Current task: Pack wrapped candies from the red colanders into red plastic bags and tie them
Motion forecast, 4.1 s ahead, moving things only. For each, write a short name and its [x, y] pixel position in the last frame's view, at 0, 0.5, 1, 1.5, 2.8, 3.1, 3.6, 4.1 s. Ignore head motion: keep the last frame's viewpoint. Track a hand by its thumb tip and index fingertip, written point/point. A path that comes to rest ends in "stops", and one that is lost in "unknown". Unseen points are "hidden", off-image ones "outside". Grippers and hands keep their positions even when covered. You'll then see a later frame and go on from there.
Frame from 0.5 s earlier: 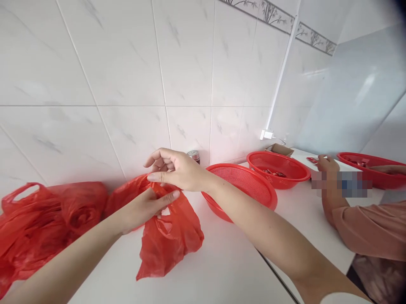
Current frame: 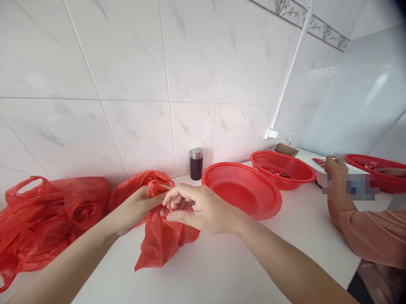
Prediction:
red plastic bag: [165, 238] [173, 248] [170, 250] [173, 236] [173, 250] stops
left hand: [176, 196]/[173, 205] [166, 207]/[173, 200] [137, 241]/[143, 250] [156, 222]/[160, 226] [153, 233]/[155, 240] [163, 229]/[169, 224] [161, 232]/[165, 232] [132, 247]/[125, 269]
right hand: [171, 208]/[168, 202] [171, 203]/[166, 209] [194, 210]/[200, 217] [187, 217]/[189, 215] [192, 226]/[193, 222] [179, 229]/[184, 222] [184, 224]/[189, 227] [195, 212]/[197, 221]

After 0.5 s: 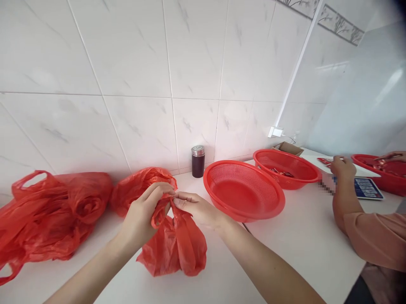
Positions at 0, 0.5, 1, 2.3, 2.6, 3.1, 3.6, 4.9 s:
red plastic bag: [174, 245] [171, 246] [174, 232] [174, 246] [175, 247] [174, 248] [174, 246] hidden
left hand: [167, 204]/[174, 197] [139, 236]/[145, 245] [158, 218]/[161, 223] [155, 229]/[156, 236] [164, 225]/[170, 220] [162, 228]/[166, 228] [134, 242]/[126, 263] outside
right hand: [172, 201]/[167, 206] [195, 208]/[201, 215] [188, 214]/[190, 212] [193, 223]/[195, 219] [180, 225]/[185, 219] [185, 221]/[190, 224] [196, 210]/[198, 218] [193, 216]/[194, 213]

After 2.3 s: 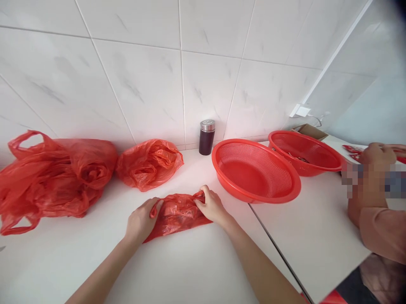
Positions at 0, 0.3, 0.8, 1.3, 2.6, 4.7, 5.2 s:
red plastic bag: [178, 215] [180, 217] [179, 217] [178, 217] hidden [96, 240] hidden
left hand: [160, 200]/[161, 206] [169, 197]/[175, 193] [167, 199]/[171, 200] [140, 210]/[133, 227] outside unknown
right hand: [197, 198]/[200, 194] [185, 199]/[190, 193] [189, 196]/[195, 199] [202, 186]/[203, 194] [198, 192]/[199, 189] [182, 213]/[175, 214] [231, 198]/[224, 193]

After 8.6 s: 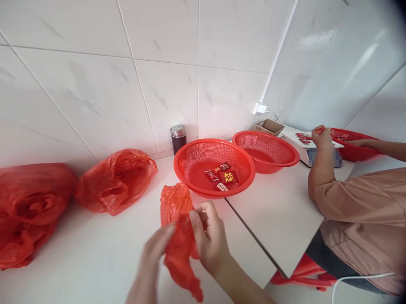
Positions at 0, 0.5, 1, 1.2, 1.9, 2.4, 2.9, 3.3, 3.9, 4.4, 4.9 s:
red plastic bag: [180, 236] [147, 256] [170, 238] [174, 243] [176, 247] [171, 253] [186, 236] [179, 247] [183, 244] [182, 245] [186, 246]
red candy packet with white label: [222, 187] [222, 187] [222, 187] [222, 187] [222, 187] [222, 187] [217, 185] [177, 229] [187, 232] stops
red candy packet with cartoon print: [211, 176] [211, 176] [211, 176] [211, 176] [211, 176] [211, 176] [211, 176] [211, 176] [211, 175] [195, 175] [174, 248]
red candy packet with yellow characters: [228, 177] [228, 177] [228, 177] [228, 177] [228, 177] [228, 177] [228, 177] [228, 177] [228, 177] [228, 177] [219, 175]
right hand: [193, 213]/[197, 220] [190, 243]/[185, 235] [199, 256]/[184, 246] [203, 268]/[182, 259] [210, 234]/[193, 211] [205, 259]/[181, 233] [220, 189]/[215, 185] [178, 231]/[173, 224] [215, 183]/[207, 174] [201, 168]/[196, 173] [190, 179]/[185, 180]

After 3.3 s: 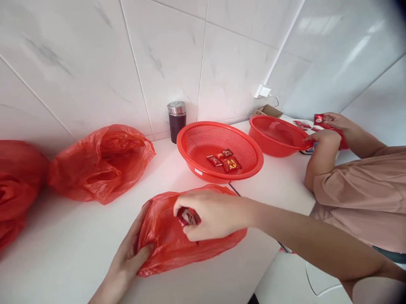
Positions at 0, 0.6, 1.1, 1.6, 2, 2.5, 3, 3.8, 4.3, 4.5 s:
red candy packet with cartoon print: [214, 160] [213, 160] [202, 158] [183, 236] [183, 236] [183, 236] hidden hidden hidden hidden
red candy packet with yellow characters: [232, 164] [232, 164] [232, 164] [225, 161] [218, 158] [209, 154] [180, 237] [179, 233] stops
small orange-red wrapped candy: [220, 155] [220, 155] [220, 155] [220, 155] [220, 155] [220, 155] [220, 155] [220, 155] [210, 154] hidden
right hand: [191, 220]/[183, 213] [218, 167]/[209, 158] [210, 149]/[204, 156] [198, 162]/[191, 163] [225, 170]/[226, 164] [214, 151]/[216, 147] [180, 223]/[171, 227] [216, 155]/[208, 146] [211, 155]/[207, 159] [199, 180]/[191, 188]

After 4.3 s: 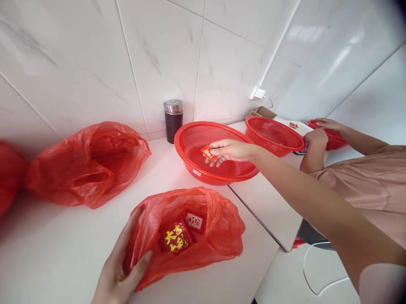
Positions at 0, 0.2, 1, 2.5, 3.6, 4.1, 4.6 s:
red plastic bag: [185, 233] [186, 235] [185, 232] [182, 229] [180, 229] [130, 227] hidden
small orange-red wrapped candy: [207, 153] hidden hidden [173, 207] hidden hidden hidden
dark red candy packet with white heart: [223, 154] [223, 154] [223, 154] [211, 163] hidden hidden hidden
left hand: [148, 246]/[137, 212] [149, 245]/[138, 211] [149, 242]/[136, 208] [151, 240]/[136, 207] outside/[44, 223] unknown
right hand: [209, 154]/[205, 159] [198, 180]/[190, 189] outside [212, 161]/[200, 156] [271, 141]/[268, 139] [245, 90]/[242, 78] unknown

